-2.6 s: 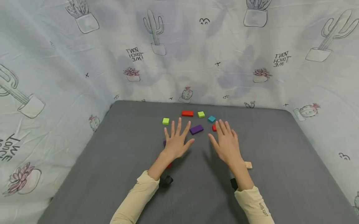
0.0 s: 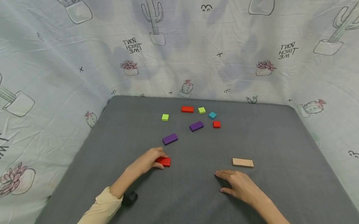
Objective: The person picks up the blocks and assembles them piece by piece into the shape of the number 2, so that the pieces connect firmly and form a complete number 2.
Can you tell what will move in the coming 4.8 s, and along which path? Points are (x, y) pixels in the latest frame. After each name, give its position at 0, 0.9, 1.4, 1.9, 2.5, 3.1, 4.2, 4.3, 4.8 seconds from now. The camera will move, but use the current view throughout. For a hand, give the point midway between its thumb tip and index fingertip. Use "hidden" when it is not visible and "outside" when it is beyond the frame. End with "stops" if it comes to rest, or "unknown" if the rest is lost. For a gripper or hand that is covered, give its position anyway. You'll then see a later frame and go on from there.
red rectangular block: (163, 162) (176, 152) (187, 152) (195, 152) (200, 151) stops
left hand: (165, 166) (173, 161) (184, 161) (192, 161) (197, 161) (199, 162) stops

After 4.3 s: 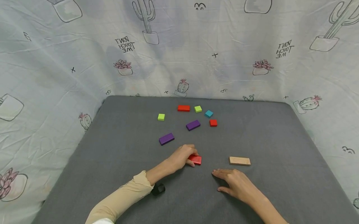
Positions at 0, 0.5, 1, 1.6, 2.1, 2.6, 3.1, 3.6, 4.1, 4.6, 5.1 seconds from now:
long natural wood block: (240, 161) (240, 161) (240, 161) (240, 160) (237, 158) (229, 160) (223, 160) (217, 162) (214, 162) (212, 162) (211, 163)
right hand: (213, 183) (216, 180) (240, 159) (239, 163) (236, 161) (228, 162) (222, 162) (216, 165) (212, 165) (210, 165) (209, 165)

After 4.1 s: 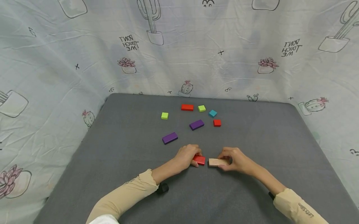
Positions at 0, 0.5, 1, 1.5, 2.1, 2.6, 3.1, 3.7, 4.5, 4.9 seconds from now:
long natural wood block: (219, 162) (216, 162) (215, 163) (215, 163) (215, 164) (210, 162) stops
left hand: (200, 164) (200, 164) (200, 164) (200, 163) (200, 164) (199, 164) (199, 164) (199, 165) (169, 136) (168, 139)
right hand: (217, 165) (214, 165) (213, 165) (213, 165) (212, 167) (204, 165) stops

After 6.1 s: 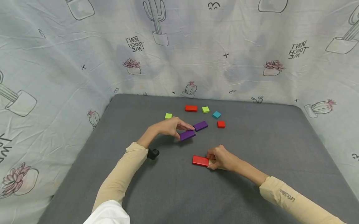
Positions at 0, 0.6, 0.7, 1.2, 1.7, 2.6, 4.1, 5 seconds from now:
purple rectangular block: (187, 135) (195, 137) (196, 138) (202, 145) (202, 150) stops
left hand: (185, 136) (193, 138) (194, 138) (200, 146) (201, 151) (199, 153) (194, 149) (197, 154)

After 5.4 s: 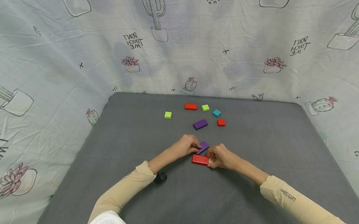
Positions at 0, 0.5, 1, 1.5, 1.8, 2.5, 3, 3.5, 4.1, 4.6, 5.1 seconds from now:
purple rectangular block: (200, 124) (200, 124) (200, 124) (200, 124) (200, 124) (205, 119) (212, 124) (212, 130) (213, 132) (214, 133) (213, 135)
right hand: (206, 164) (207, 164) (206, 163) (205, 125) (200, 122) (206, 121) (214, 125) (214, 132) stops

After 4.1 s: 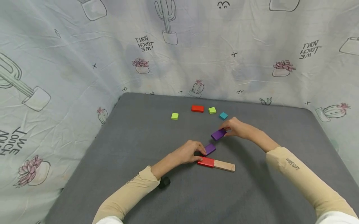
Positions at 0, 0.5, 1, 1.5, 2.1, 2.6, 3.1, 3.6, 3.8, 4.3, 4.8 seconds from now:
small red square block: (227, 125) (227, 125) (227, 125) (227, 125) (227, 125) (227, 125) (228, 124) (228, 121) (228, 116) (224, 113) (218, 119)
right hand: (221, 134) (220, 135) (219, 136) (217, 138) (216, 138) (228, 123) (229, 125) (229, 122) (229, 118) (226, 114) (219, 121)

